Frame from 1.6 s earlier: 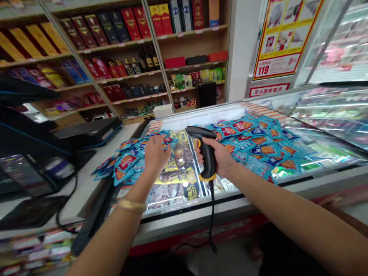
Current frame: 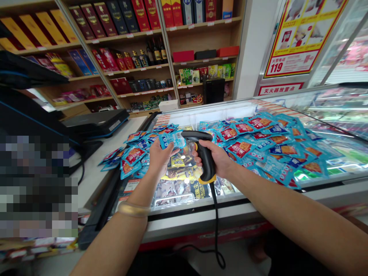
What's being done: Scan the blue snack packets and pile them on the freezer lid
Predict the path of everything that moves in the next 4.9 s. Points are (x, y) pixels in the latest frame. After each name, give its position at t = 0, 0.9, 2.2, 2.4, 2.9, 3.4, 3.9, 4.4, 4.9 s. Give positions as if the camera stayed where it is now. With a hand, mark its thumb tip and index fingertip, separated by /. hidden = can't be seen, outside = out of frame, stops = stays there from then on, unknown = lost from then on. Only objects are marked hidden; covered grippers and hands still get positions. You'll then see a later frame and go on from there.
black and yellow barcode scanner: (206, 156) (281, 144) (209, 153) (208, 153) (207, 155) (206, 157) (223, 150) (292, 144) (278, 143)
blue snack packet: (173, 141) (243, 136) hidden hidden hidden hidden hidden hidden hidden
blue snack packet: hidden hidden (169, 149) (166, 144) (174, 142) (175, 144) (186, 141) (243, 135) hidden
left hand: (176, 142)/(170, 140) (239, 144)/(247, 139) (171, 154)/(174, 146) (166, 143)/(167, 145) (176, 144)/(169, 143) (175, 147)/(171, 145) (184, 146)/(181, 140) (241, 142)/(252, 138) (228, 141)/(230, 129)
right hand: (197, 141)/(197, 149) (279, 128)/(272, 134) (202, 140)/(201, 146) (201, 140)/(200, 146) (200, 142)/(197, 148) (198, 143)/(196, 150) (215, 135)/(212, 141) (289, 128)/(283, 132) (274, 126)/(269, 131)

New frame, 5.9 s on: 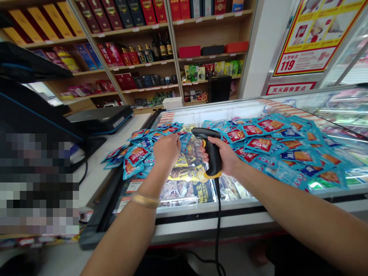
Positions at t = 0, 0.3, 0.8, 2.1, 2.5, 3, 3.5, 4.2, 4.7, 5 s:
black and yellow barcode scanner: (213, 153) (214, 152) (213, 154) (257, 145) (328, 148) (282, 150) (198, 163) (203, 164) (199, 171) (198, 171)
blue snack packet: (177, 136) (179, 140) (182, 137) (214, 131) (255, 131) hidden hidden hidden hidden hidden
blue snack packet: hidden hidden hidden hidden hidden hidden (150, 160) (161, 151) (166, 155) (166, 156)
left hand: (177, 139)/(178, 143) (174, 136)/(172, 142) (185, 138)/(178, 136) (210, 134)/(211, 126) (261, 142)/(262, 137) (216, 140)/(216, 132) (156, 158)/(145, 149) (158, 158)/(162, 143) (166, 158)/(164, 152) (166, 159)/(164, 153)
right hand: (205, 138)/(204, 144) (207, 138)/(206, 144) (205, 139)/(203, 144) (250, 127)/(246, 134) (324, 129)/(315, 135) (277, 133)/(271, 140) (190, 147)/(189, 154) (195, 149)/(194, 155) (190, 155)/(187, 161) (188, 156)/(188, 162)

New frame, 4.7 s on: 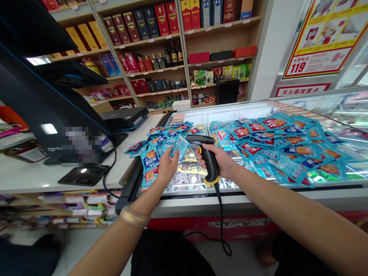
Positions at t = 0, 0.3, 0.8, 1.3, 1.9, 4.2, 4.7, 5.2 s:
black and yellow barcode scanner: (209, 159) (208, 159) (251, 146) (339, 145) (286, 144) (220, 153) (281, 139) (327, 145)
blue snack packet: (179, 147) (179, 148) (210, 132) (270, 126) hidden hidden hidden hidden
blue snack packet: hidden hidden hidden hidden hidden hidden (239, 123) (272, 124)
left hand: (180, 149)/(177, 145) (179, 150)/(177, 146) (207, 139)/(208, 130) (276, 136)/(273, 125) (206, 138)/(202, 125) unknown
right hand: (201, 145)/(199, 151) (200, 146)/(199, 152) (244, 131)/(240, 137) (338, 129)/(328, 134) (281, 129)/(275, 134) (212, 139)/(209, 145) (277, 123)/(270, 129) (325, 129)/(316, 135)

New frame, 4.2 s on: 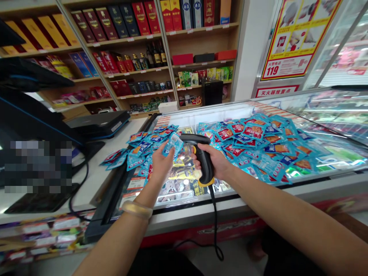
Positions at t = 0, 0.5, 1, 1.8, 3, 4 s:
black and yellow barcode scanner: (204, 159) (260, 141) (299, 144) (210, 157) (208, 164) (231, 149)
blue snack packet: hidden (222, 127) (252, 126) hidden hidden hidden
blue snack packet: hidden (156, 174) (156, 174) (157, 172) (174, 149) (195, 132)
right hand: (195, 145)/(193, 151) (255, 126)/(250, 132) (297, 129)/(290, 135) (202, 143)/(202, 150) (197, 150)/(197, 158) (224, 134)/(222, 140)

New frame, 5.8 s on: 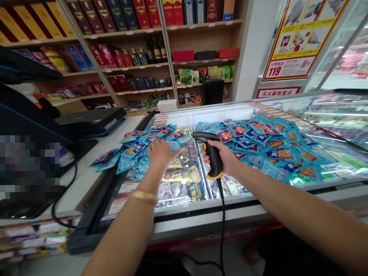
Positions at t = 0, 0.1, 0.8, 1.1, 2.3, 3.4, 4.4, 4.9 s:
black and yellow barcode scanner: (213, 155) (213, 155) (214, 156) (214, 157) (323, 145) (222, 147) (223, 151) (221, 156)
blue snack packet: (171, 146) (171, 146) (182, 142) (183, 143) (264, 127) hidden hidden hidden
left hand: (177, 150)/(165, 142) (177, 151)/(164, 143) (182, 147)/(179, 138) (183, 148)/(180, 137) (272, 134)/(269, 124) (192, 145)/(189, 136) (179, 135)/(181, 137) (182, 133)/(184, 137)
right hand: (206, 142)/(205, 147) (205, 142)/(205, 148) (206, 142)/(203, 148) (205, 143)/(204, 150) (322, 129)/(313, 133) (215, 134)/(213, 138) (216, 138)/(214, 143) (211, 143)/(210, 149)

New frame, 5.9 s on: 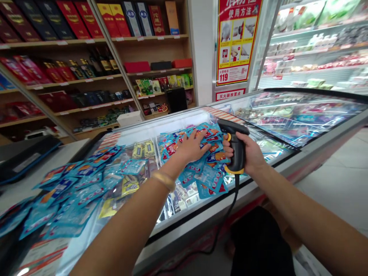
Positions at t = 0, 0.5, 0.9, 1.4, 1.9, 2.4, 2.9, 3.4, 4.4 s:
black and yellow barcode scanner: (237, 146) (239, 145) (180, 157) (165, 173) (162, 182) (161, 185) (196, 166) (245, 158) (235, 157)
blue snack packet: (133, 166) (133, 166) (133, 166) (132, 167) (122, 169) (122, 167) (151, 153) (215, 166) (211, 163)
left hand: (208, 143)/(204, 130) (196, 134)/(189, 117) (139, 165)/(135, 155) (139, 167)/(129, 157) (128, 160)/(122, 162) (126, 160)/(121, 161) (151, 159)/(152, 153) (219, 175)/(220, 155) (205, 177)/(202, 152)
right hand: (233, 133)/(229, 137) (234, 132)/(230, 136) (171, 142)/(170, 149) (155, 161)/(156, 167) (149, 171)/(150, 178) (147, 174)/(150, 181) (191, 150)/(186, 156) (241, 145)/(236, 149) (231, 144)/(228, 147)

